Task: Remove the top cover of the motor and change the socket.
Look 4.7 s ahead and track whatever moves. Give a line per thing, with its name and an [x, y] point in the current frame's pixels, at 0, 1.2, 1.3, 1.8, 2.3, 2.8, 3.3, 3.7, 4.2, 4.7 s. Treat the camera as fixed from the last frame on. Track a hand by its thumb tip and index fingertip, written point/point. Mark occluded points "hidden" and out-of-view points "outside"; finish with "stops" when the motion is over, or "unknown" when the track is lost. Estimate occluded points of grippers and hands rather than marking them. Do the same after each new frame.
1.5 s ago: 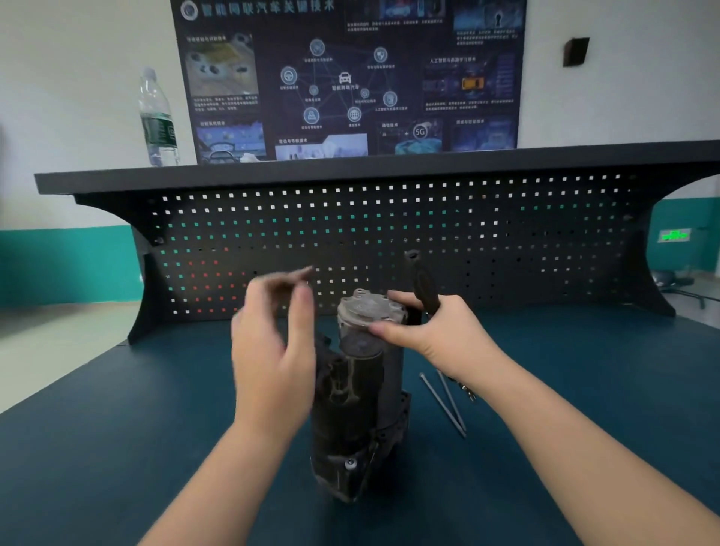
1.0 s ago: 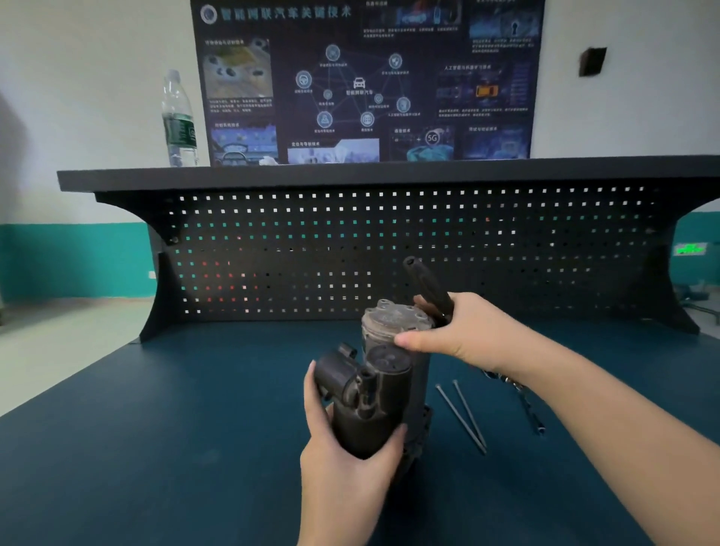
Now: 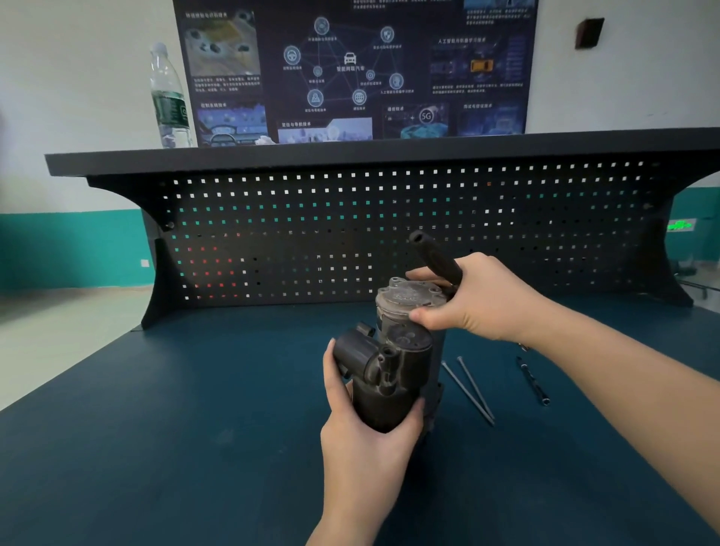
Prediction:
black and gray motor assembly: [396, 369] [392, 366] [392, 367] [401, 383] [411, 398] [407, 404] [409, 406] [426, 396] [483, 421] [442, 418]
round gray motor cover: [409, 297] [484, 367] [485, 369] hidden hidden hidden hidden hidden hidden hidden
black-handled ratchet wrench: [461, 284] [506, 367] [509, 362] [506, 391] [505, 386] [494, 393] [514, 407] [492, 421] [538, 415] [533, 423]
short silver socket bit: hidden hidden hidden [514, 474] [465, 426] [429, 420] [483, 469] [512, 477] [545, 486] [576, 495]
left hand: [430, 410]/[337, 340] [423, 406]/[327, 339] [425, 407]/[325, 339] [426, 397]/[374, 359] [430, 396]/[396, 365] [415, 400]/[399, 365] [413, 394]/[401, 371] [457, 415]/[410, 378] [476, 461]/[459, 408] [411, 452]/[423, 400]
right hand: [406, 319]/[402, 285] [470, 374]/[513, 363] [471, 359]/[520, 354] [493, 348]/[481, 385] [492, 375]/[488, 375] [476, 385]/[475, 382] [495, 368]/[489, 379] [463, 365]/[440, 373] [504, 346]/[502, 379] [482, 393]/[491, 407]

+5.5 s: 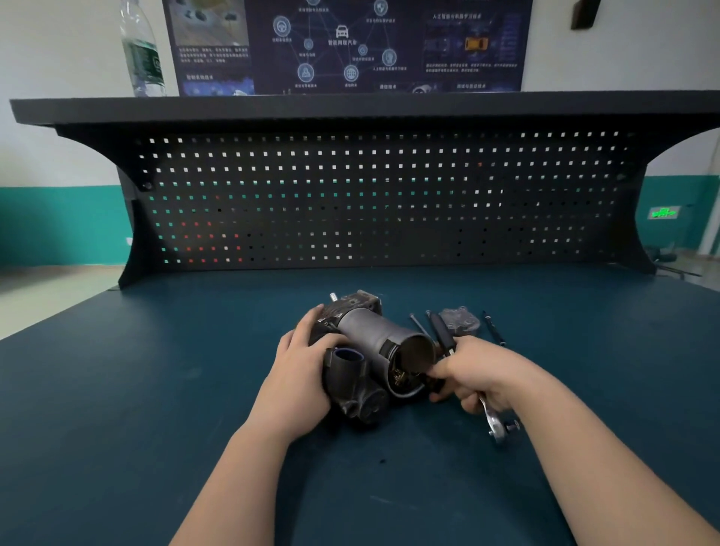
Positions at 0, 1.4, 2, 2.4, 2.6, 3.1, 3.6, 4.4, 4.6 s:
black and gray motor assembly: [366, 355] [390, 339] stops
black-handled ratchet wrench: [467, 377] [460, 336] [441, 351] [498, 332] [539, 341] [516, 336] [528, 340] [529, 345] [496, 346]
short silver socket bit: [513, 426] [428, 296] [410, 292] [407, 302] [410, 309] [424, 323] [436, 334] [461, 357] [469, 364]
long silver extension bar with bit: [493, 329] [493, 329] [493, 329] [493, 329] [493, 329] [498, 329] [482, 289] [489, 322] [454, 315]
left hand: [338, 378]/[356, 341] [421, 305]/[432, 313] [404, 301]/[420, 301] [403, 309]/[414, 307] [412, 315]/[414, 311] [422, 338]/[422, 330] [458, 361]/[462, 359] [467, 332]/[459, 315] [443, 326]/[411, 325]
right hand: [426, 373]/[431, 372] [436, 286]/[422, 329] [422, 286]/[408, 327] [490, 250]/[466, 288] [490, 315]/[505, 320] [494, 328]/[507, 335] [485, 299]/[492, 307] [480, 331]/[494, 327] [501, 245]/[454, 305]

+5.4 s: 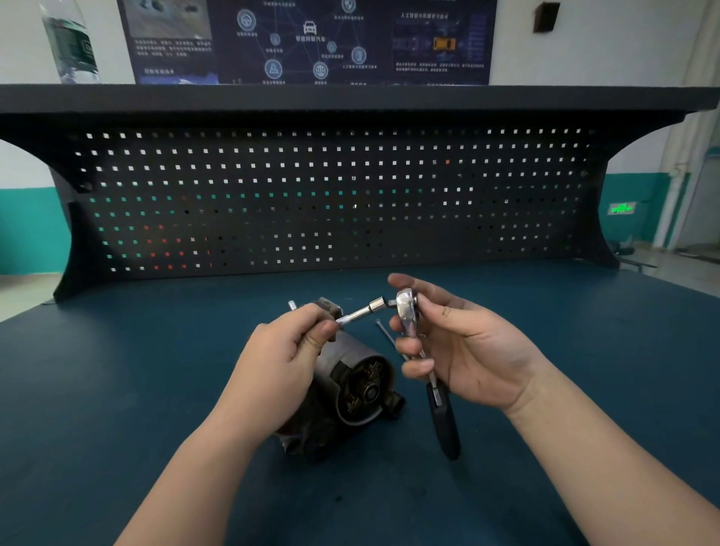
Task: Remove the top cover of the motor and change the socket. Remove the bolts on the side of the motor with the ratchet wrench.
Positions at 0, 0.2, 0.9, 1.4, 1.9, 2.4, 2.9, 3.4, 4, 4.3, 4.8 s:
black and gray motor assembly: [332, 377] [332, 377] [332, 377] [329, 374] [313, 377] [285, 359] [285, 359] [291, 376] [297, 382] [304, 402] [302, 339]
black-handled ratchet wrench: [429, 371] [435, 371] [440, 374] [483, 368] [467, 357] [489, 347] [500, 352] [448, 360] [374, 373] [417, 398] [454, 182]
long silver extension bar with bit: [351, 316] [356, 320] [361, 332] [407, 304] [431, 297] [489, 279] [496, 283] [339, 305] [305, 325] [314, 338] [327, 74]
left hand: [331, 320]/[334, 343] [332, 324]/[333, 347] [340, 322]/[336, 359] [371, 395]/[331, 291] [345, 387]/[334, 331] [405, 352]/[410, 358] [441, 329]/[439, 318] [253, 442]/[265, 362] [224, 472]/[255, 383] outside/[275, 430] [310, 334]/[258, 334]
right hand: [412, 304]/[383, 283] [413, 303]/[390, 287] [407, 312]/[382, 302] [427, 293]/[441, 304] [431, 303]/[425, 294] [476, 287]/[474, 279] [495, 289]/[501, 290] [298, 422]/[334, 353] [352, 395]/[343, 367] [379, 402]/[361, 371] [391, 110]/[415, 105]

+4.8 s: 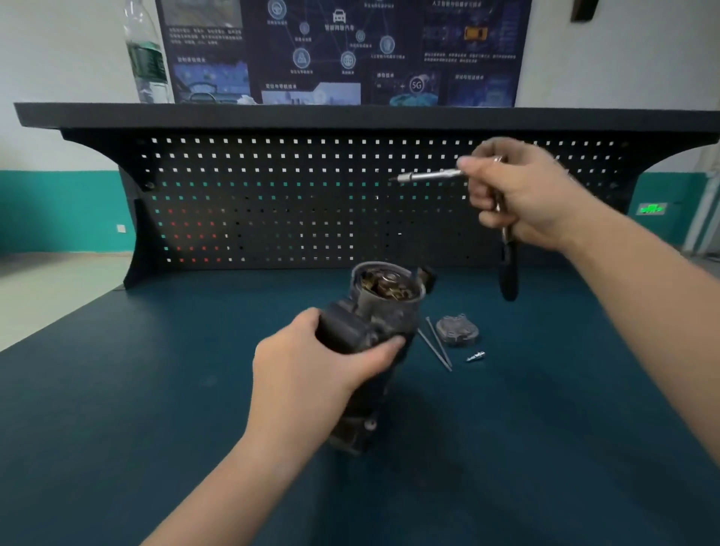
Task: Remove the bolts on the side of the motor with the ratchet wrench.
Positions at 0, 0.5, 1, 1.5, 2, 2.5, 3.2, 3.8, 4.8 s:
black and gray motor assembly: [371, 343] [357, 333] [351, 333] [350, 333] [350, 332] [357, 334] [345, 332] [346, 328] [355, 320]
black-handled ratchet wrench: [504, 227] [553, 250] [454, 233] [440, 220] [432, 224] [439, 219] [426, 224] [431, 215] [434, 208]
long silver extension bar with bit: [433, 176] [439, 238] [397, 318] [379, 296] [374, 299] [380, 301] [366, 303] [366, 292] [385, 287]
left hand: [401, 348]/[352, 342] [381, 263]/[333, 256] [375, 262]/[350, 251] [373, 259]/[350, 260] [379, 262]/[344, 252] [383, 259]/[342, 268] [378, 252]/[377, 265] [375, 243]/[377, 251] [399, 255]/[392, 256]
right hand: [455, 165]/[477, 166] [471, 198]/[480, 205] [375, 224]/[407, 248] [367, 201]/[394, 217] [346, 225]/[370, 228] [343, 232]/[363, 230] [340, 237]/[350, 224] [442, 195]/[453, 213] [440, 172]/[443, 208]

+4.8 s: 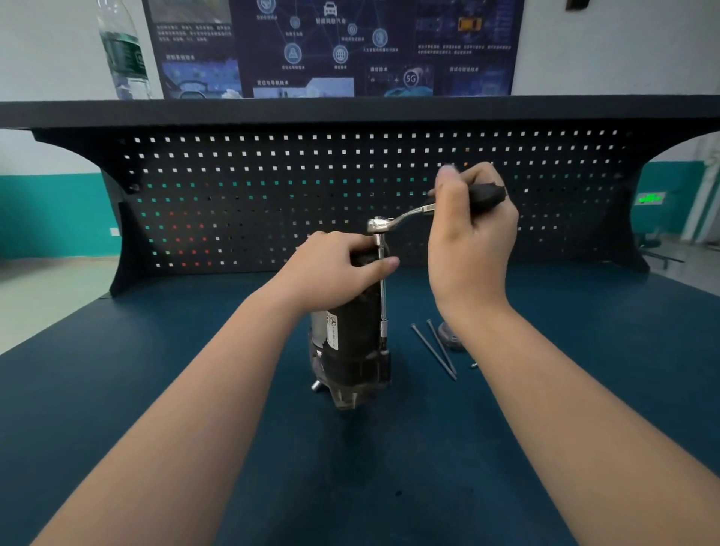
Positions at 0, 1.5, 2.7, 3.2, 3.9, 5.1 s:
black and gray motor assembly: [351, 329] [337, 319] [314, 343] [286, 387] [280, 394] [301, 394]
black-handled ratchet wrench: [436, 207] [430, 217] [512, 303] [383, 353] [349, 392] [382, 384]
long silver extension bar with bit: [382, 297] [368, 284] [431, 307] hidden hidden hidden
left hand: [397, 259]/[390, 260] [385, 249]/[381, 260] [329, 324]/[317, 284] [323, 372]/[289, 357] [320, 395]/[292, 386] [346, 411]/[325, 426]
right hand: [442, 165]/[446, 207] [437, 186]/[434, 214] [530, 308]/[521, 302] [339, 400]/[361, 366] [320, 464]/[307, 382] [348, 406]/[363, 398]

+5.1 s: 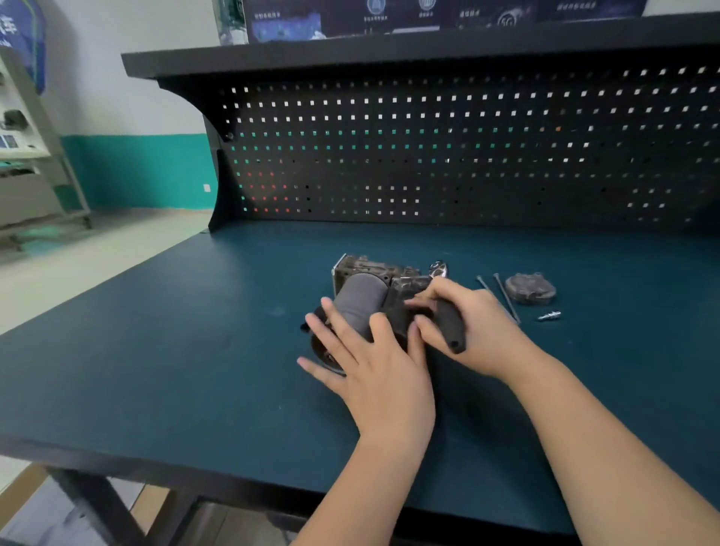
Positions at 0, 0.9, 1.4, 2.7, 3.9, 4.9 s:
black and gray motor assembly: [369, 306] [388, 324] [373, 301] [374, 298] [356, 303] [364, 297]
black-handled ratchet wrench: [446, 304] [575, 235] [536, 291] [507, 301] [503, 335] [532, 357]
long silver extension bar with bit: hidden [484, 283] [457, 311] [442, 310] [419, 311] [443, 322]
left hand: [408, 326]/[387, 339] [482, 284]/[494, 285] [437, 320]/[463, 318] [446, 335]/[463, 343] [421, 339]/[438, 338] [420, 360]/[383, 289]
right hand: [411, 319]/[426, 314] [655, 199]/[591, 230] [497, 291]/[546, 297] [474, 287]/[503, 304] [495, 300]/[504, 327] [532, 328]/[535, 362]

